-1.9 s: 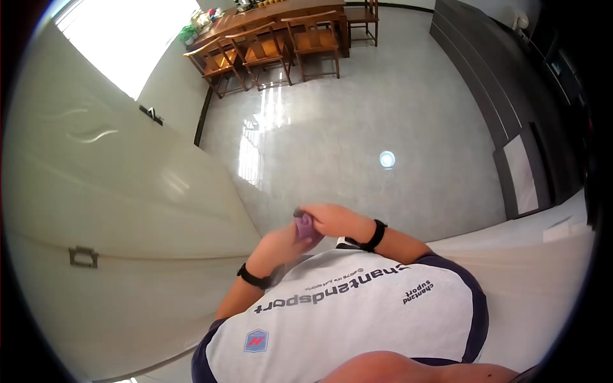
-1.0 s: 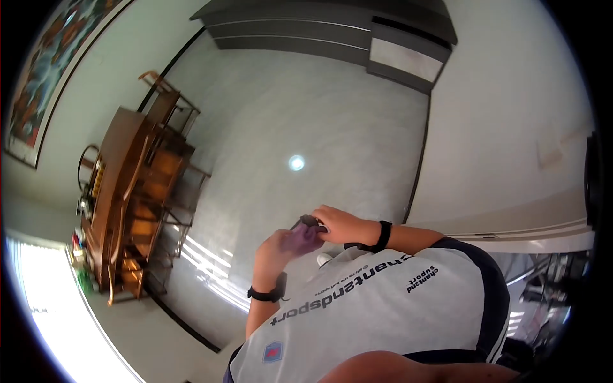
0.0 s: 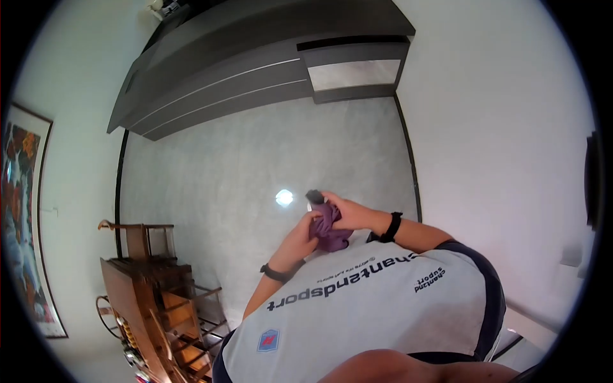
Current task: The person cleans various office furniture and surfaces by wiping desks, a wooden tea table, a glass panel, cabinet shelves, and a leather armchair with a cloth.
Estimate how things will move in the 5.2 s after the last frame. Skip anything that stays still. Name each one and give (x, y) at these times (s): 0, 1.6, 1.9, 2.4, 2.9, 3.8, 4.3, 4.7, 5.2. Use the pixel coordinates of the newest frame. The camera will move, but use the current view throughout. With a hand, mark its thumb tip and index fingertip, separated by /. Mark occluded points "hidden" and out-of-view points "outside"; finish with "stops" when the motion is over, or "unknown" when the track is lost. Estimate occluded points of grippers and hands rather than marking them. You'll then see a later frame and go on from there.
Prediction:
purple and gray cleaning cloth: (326, 222) hidden hidden hidden (372, 34) (327, 24) (294, 39) (225, 59) (179, 83)
left hand: (313, 238)/(320, 213) (317, 40)/(323, 28) (316, 39)/(322, 27) (317, 37)/(323, 26) (321, 41)/(326, 30) (278, 172)/(277, 173) (247, 156)/(248, 159) (213, 80)/(214, 77) (156, 88)/(157, 85)
right hand: (329, 227)/(316, 192) (327, 42)/(330, 40) (326, 39)/(330, 35) (352, 45)/(358, 41) (373, 38)/(375, 28) (319, 27)/(328, 18) (289, 46)/(295, 33) (223, 71)/(221, 58) (180, 92)/(174, 84)

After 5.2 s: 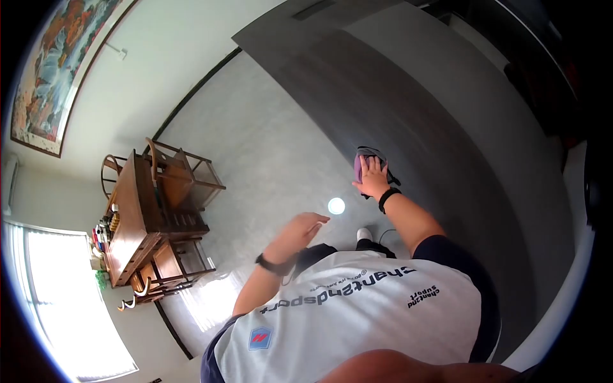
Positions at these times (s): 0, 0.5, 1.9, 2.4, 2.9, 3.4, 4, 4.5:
purple and gray cleaning cloth: (370, 164) (320, 109) (259, 29) (262, 27) (269, 14) (255, 27) outside outside
left hand: (319, 228)/(327, 221) (114, 171)/(99, 154) (248, 42)/(254, 29) (249, 33)/(257, 24) (254, 17)/(263, 12) (245, 9)/(249, 9) outside outside
right hand: (355, 184)/(362, 154) (310, 126)/(319, 102) (254, 43)/(260, 30) (248, 36)/(263, 27) (258, 21)/(271, 18) (260, 23)/(259, 27) outside outside

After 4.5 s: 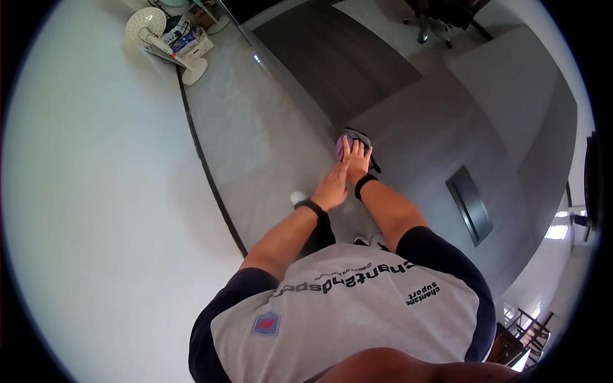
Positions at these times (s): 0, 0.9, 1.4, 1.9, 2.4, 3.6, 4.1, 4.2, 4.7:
purple and gray cleaning cloth: (351, 146) (295, 77) (271, 52) (255, 34) (254, 30) (257, 32) (295, 12) (299, 11) (310, 6)
left hand: (345, 189)/(348, 165) (281, 92)/(286, 79) (255, 70)/(259, 61) (232, 51)/(238, 44) (225, 39)/(232, 34) (245, 12)/(254, 11) (261, 2)/(269, 2) outside/(273, 0) outside
right hand: (342, 162)/(347, 137) (284, 87)/(286, 70) (261, 61)/(262, 47) (250, 41)/(249, 31) (245, 36)/(248, 28) (254, 32)/(262, 29) (289, 12)/(298, 8) (293, 10)/(302, 7) (303, 5)/(311, 2)

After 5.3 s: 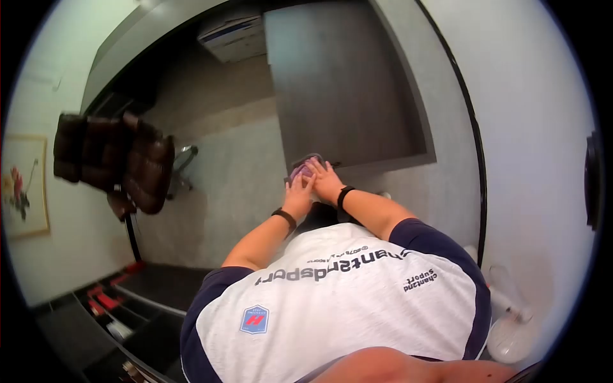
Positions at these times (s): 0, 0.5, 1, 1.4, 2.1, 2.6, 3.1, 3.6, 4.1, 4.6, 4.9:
purple and gray cleaning cloth: (306, 169) (393, 164) (417, 147) (402, 107) (396, 87) (396, 101) (371, 23) outside outside outside outside
left hand: (309, 199)/(314, 174) (381, 171)/(379, 152) (421, 157)/(409, 141) (410, 116)/(396, 113) (405, 97)/(388, 91) (407, 112)/(393, 109) (378, 27)/(364, 24) outside outside outside outside
right hand: (311, 186)/(303, 173) (407, 196)/(408, 175) (451, 231)/(454, 222) (467, 213)/(468, 205) (482, 153)/(478, 149) (484, 105)/(481, 104) (463, 60)/(460, 61) (446, 30)/(445, 33) (447, 8)/(447, 11) outside outside

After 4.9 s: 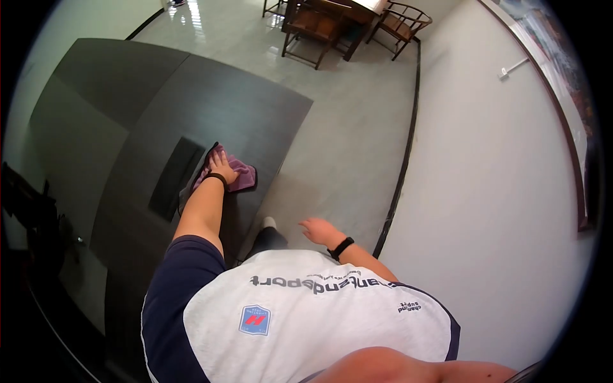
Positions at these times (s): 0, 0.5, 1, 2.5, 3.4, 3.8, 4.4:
purple and gray cleaning cloth: (228, 173) (227, 174) (229, 156) (362, 55) (350, 14) (346, 18) (340, 19)
left hand: (244, 170)/(220, 149) (240, 170)/(217, 154) (242, 154)/(221, 139) (359, 51)/(360, 54) (350, 11)/(349, 14) (354, 21)/(351, 21) outside
right hand: (303, 229)/(298, 220) (304, 236)/(300, 232) (336, 135)/(330, 132) (381, 95)/(379, 96) (382, 62)/(379, 63) (373, 40)/(372, 40) (353, 27)/(348, 24)

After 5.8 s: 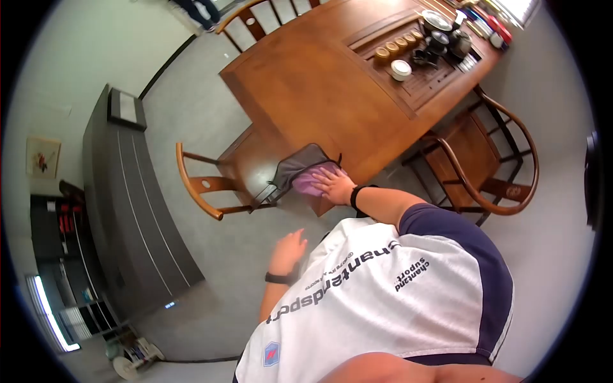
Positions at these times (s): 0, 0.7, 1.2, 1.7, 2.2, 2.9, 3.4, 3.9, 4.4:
purple and gray cleaning cloth: (306, 174) (416, 96) (375, 125) (350, 155) (409, 130) (350, 157) (332, 138) (300, 109) (286, 93)
left hand: (306, 241)/(302, 230) (359, 161)/(354, 153) (355, 171)/(348, 157) (337, 188)/(335, 168) (376, 164)/(384, 151) (344, 194)/(327, 181) (341, 154)/(305, 161) (311, 120)/(279, 121) (297, 105)/(272, 96)
right hand: (325, 195)/(315, 181) (427, 123)/(420, 108) (386, 164)/(371, 158) (377, 158)/(363, 157) (417, 132)/(425, 116) (366, 168)/(356, 144) (347, 141)/(340, 111) (313, 112)/(301, 86) (298, 98)/(282, 75)

